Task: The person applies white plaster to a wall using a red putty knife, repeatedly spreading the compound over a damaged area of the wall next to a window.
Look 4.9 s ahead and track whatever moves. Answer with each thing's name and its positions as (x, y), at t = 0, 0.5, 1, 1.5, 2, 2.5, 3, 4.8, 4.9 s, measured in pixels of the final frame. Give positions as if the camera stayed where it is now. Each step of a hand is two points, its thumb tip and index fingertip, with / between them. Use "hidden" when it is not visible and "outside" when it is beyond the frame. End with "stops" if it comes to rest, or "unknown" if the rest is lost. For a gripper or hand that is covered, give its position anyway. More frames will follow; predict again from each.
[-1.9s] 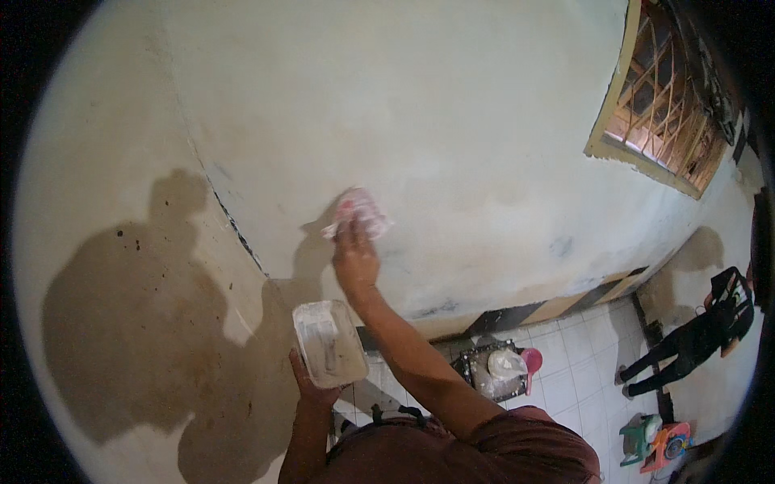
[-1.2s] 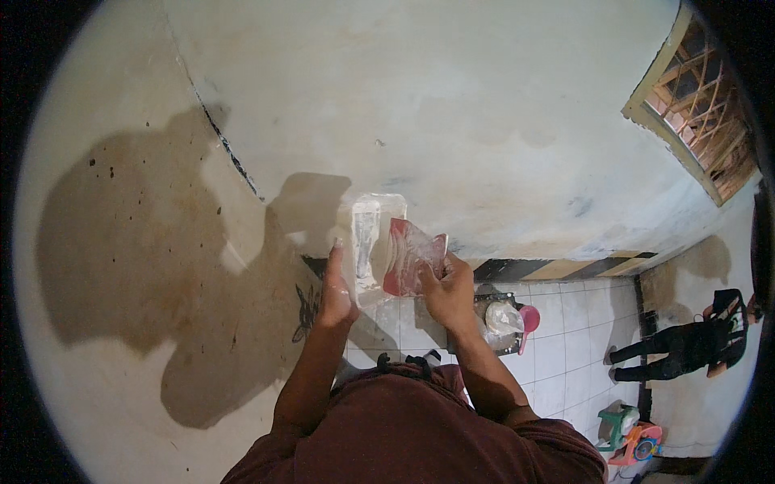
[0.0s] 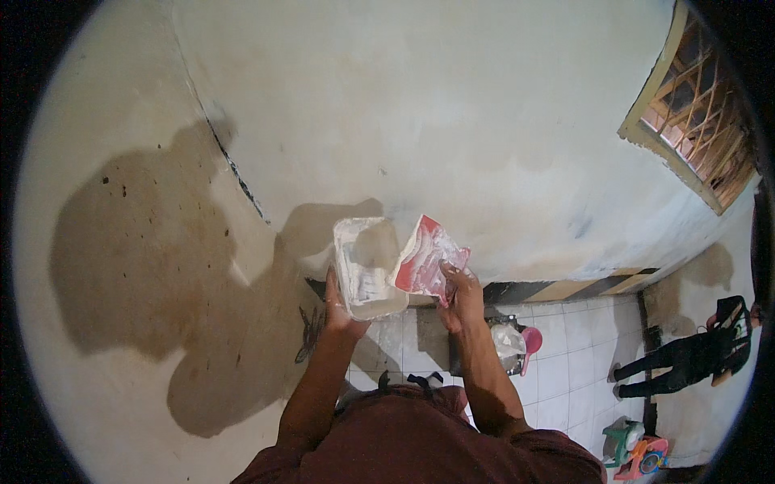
red plastic putty knife: (430, 260) (430, 232) (396, 47) (506, 45) outside outside outside outside outside
white rectangular plaster tub: (369, 267) (368, 271) (346, 271) (343, 266) (313, 268) (311, 268) (312, 267) (307, 269) (305, 268)
left hand: (333, 267)/(360, 252) (331, 267)/(363, 255) (310, 268)/(341, 254) (311, 262)/(342, 250) (278, 269)/(305, 249) (276, 270)/(305, 249) (277, 269)/(304, 247) (268, 275)/(295, 250) (270, 273)/(296, 249)
right hand: (445, 266)/(443, 261) (444, 250)/(441, 237) (400, 81)/(377, 46) (502, 58)/(518, 36) (376, 39)/outside outside (385, 6)/outside outside (360, 6)/outside

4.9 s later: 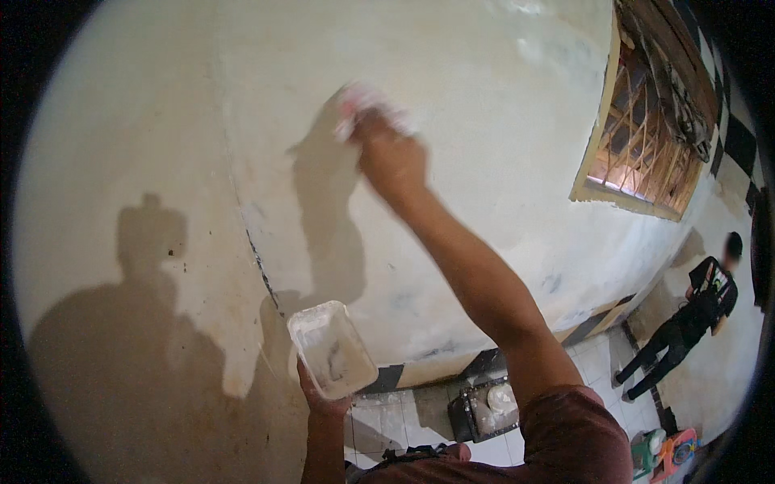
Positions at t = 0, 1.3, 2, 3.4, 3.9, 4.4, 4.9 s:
red plastic putty knife: (369, 116) (382, 126) (442, 108) (395, 185) (384, 227) (464, 179) (346, 178)
left hand: (300, 354)/(321, 334) (298, 356)/(315, 334) (298, 355)/(317, 334) (300, 360)/(317, 340) (297, 361)/(311, 342) stops
right hand: (381, 134)/(373, 122) (409, 135)/(373, 121) (455, 122)/(434, 103) (380, 213)/(386, 193) (390, 261)/(375, 247) (449, 190)/(459, 182) (346, 216)/(330, 186)

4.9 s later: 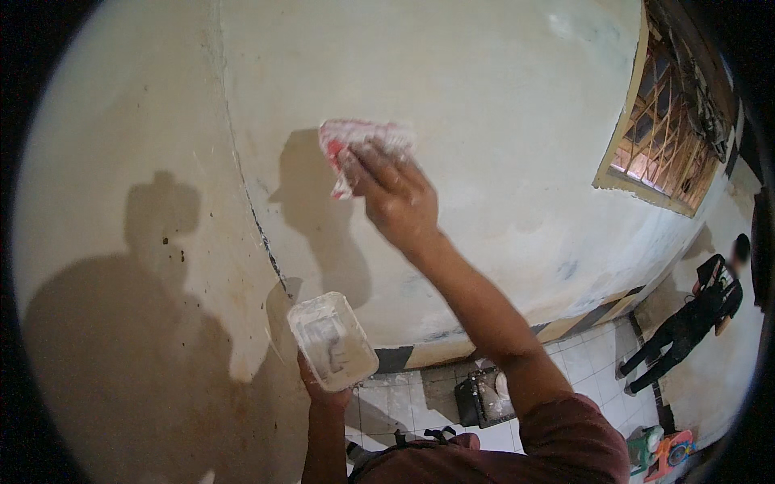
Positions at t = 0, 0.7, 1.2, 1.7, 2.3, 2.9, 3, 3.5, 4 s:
red plastic putty knife: (362, 152) (388, 161) (378, 112) (399, 28) (357, 35) (405, 63) (414, 32) (419, 194) (487, 213)
right hand: (362, 194)/(344, 162) (372, 202)/(372, 172) (379, 163)/(361, 135) (415, 70)/(399, 55) (368, 71)/(346, 55) (420, 90)/(391, 61) (416, 68)/(397, 40) (435, 222)/(414, 193) (486, 227)/(482, 201)

